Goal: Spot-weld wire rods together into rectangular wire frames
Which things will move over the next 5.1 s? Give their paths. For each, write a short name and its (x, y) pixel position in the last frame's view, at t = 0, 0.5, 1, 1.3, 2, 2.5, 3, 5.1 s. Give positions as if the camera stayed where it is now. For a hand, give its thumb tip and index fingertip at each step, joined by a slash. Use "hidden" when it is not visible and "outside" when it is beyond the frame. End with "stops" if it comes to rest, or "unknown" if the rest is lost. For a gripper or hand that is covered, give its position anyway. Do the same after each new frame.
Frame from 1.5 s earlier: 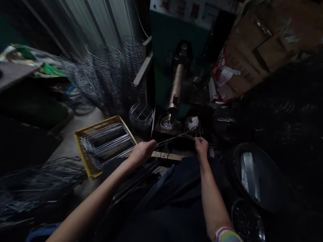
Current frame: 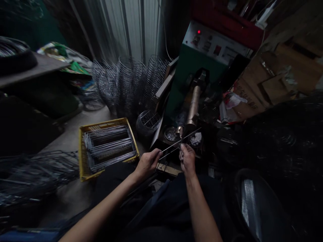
rectangular wire frame: (178, 143) (177, 142) (179, 141) (182, 138) (173, 147) (62, 149) hidden hidden
left hand: (162, 154)/(162, 157) (161, 151)/(161, 155) (164, 152)/(163, 156) (168, 148)/(167, 152) (161, 151)/(162, 153) (64, 147)/(68, 148) unknown
right hand: (181, 144)/(181, 147) (181, 142)/(182, 145) (183, 142)/(184, 145) (186, 140)/(188, 144) (177, 162)/(176, 165) (161, 192)/(163, 195) (162, 192)/(164, 194) unknown

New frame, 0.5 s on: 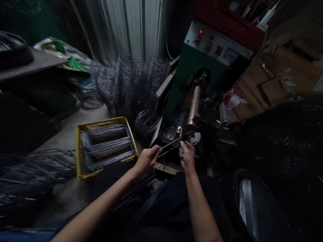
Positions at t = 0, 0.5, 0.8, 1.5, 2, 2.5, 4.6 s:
rectangular wire frame: (177, 142) (179, 141) (182, 138) (173, 147) (59, 147) hidden hidden
left hand: (161, 151)/(161, 154) (164, 152)/(163, 155) (168, 148)/(166, 152) (161, 151)/(162, 153) (61, 146)/(66, 147) unknown
right hand: (181, 142)/(181, 145) (183, 142)/(184, 145) (186, 140)/(188, 144) (177, 162)/(176, 165) (161, 192)/(162, 195) (162, 191)/(163, 194) unknown

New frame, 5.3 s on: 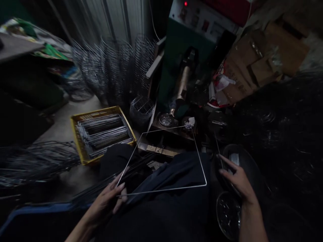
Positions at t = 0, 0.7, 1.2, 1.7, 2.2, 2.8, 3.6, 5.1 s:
rectangular wire frame: (166, 159) (166, 157) (167, 154) (169, 156) (168, 153) (172, 127) (170, 101) (191, 147)
straight wire rod: (220, 155) (179, 154) (172, 152) (173, 155) (172, 154) (174, 128) (172, 99) hidden
left hand: (125, 183)/(126, 170) (135, 175)/(133, 161) (134, 176)/(132, 161) (134, 184)/(131, 165) (134, 182)/(131, 164) (144, 151)/(139, 136) (149, 109)/(145, 101) unknown
right hand: (221, 170)/(220, 156) (177, 183)/(176, 163) (172, 188)/(170, 166) (174, 195)/(170, 171) (172, 193)/(169, 170) (172, 159)/(173, 142) (176, 119)/(177, 110) (228, 178)/(224, 177)

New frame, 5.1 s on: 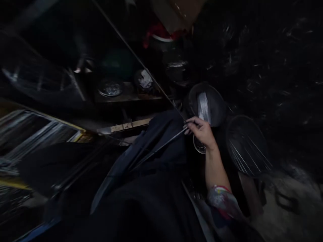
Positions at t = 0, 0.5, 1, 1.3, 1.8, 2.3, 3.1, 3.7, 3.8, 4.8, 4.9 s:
rectangular wire frame: (139, 111) (123, 104) (103, 96) (119, 101) (88, 94) (72, 87) (64, 83) (61, 80) (62, 82) (61, 71) (65, 98)
small metal piece: hidden hidden (195, 118) (137, 105) (98, 95) (85, 88) (77, 79) (74, 76) (75, 77) hidden hidden
right hand: (190, 124)/(187, 124) (197, 136)/(198, 137) (189, 113)/(188, 113) (136, 102)/(139, 105) (94, 95)/(104, 101) (81, 88)/(93, 94) (73, 80)/(87, 86) (70, 77)/(85, 85) (71, 77)/(85, 85) (99, 133)/(109, 137) (105, 158)/(109, 160)

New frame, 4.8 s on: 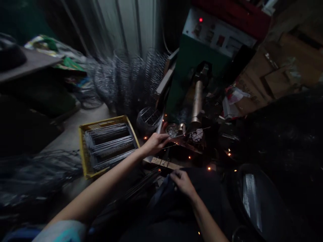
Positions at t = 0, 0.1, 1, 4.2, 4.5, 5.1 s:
rectangular wire frame: (184, 135) (175, 147) hidden hidden hidden hidden
rectangular wire frame: hidden hidden hidden (160, 178) (167, 182) (168, 186)
straight wire rod: hidden hidden hidden (251, 209) (209, 193) (193, 182)
left hand: (173, 140)/(170, 145) (167, 150)/(163, 153) unknown
right hand: (171, 174)/(172, 179) (159, 198)/(159, 202) (163, 201)/(163, 204) (248, 216)/(248, 200) (214, 237)/(210, 204) (196, 226)/(191, 199)

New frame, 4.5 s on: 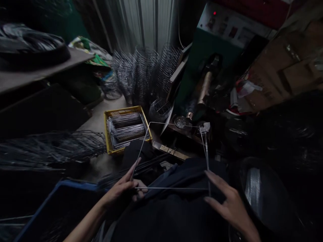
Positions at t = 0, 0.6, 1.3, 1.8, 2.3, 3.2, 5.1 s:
rectangular wire frame: (173, 157) (173, 158) (182, 160) (184, 159) (186, 157) (188, 135) (179, 159)
straight wire rod: (208, 165) (195, 158) (184, 159) (186, 159) (189, 158) (191, 136) hidden
left hand: (138, 182)/(136, 163) (137, 184)/(136, 164) (149, 184)/(147, 164) (150, 186)/(150, 163) (150, 186)/(150, 162) (158, 159)/(158, 140) unknown
right hand: (209, 196)/(208, 173) (195, 189)/(192, 169) (182, 194)/(180, 172) (185, 199)/(182, 175) (187, 198)/(184, 175) (186, 168)/(187, 151) (215, 185)/(211, 188)

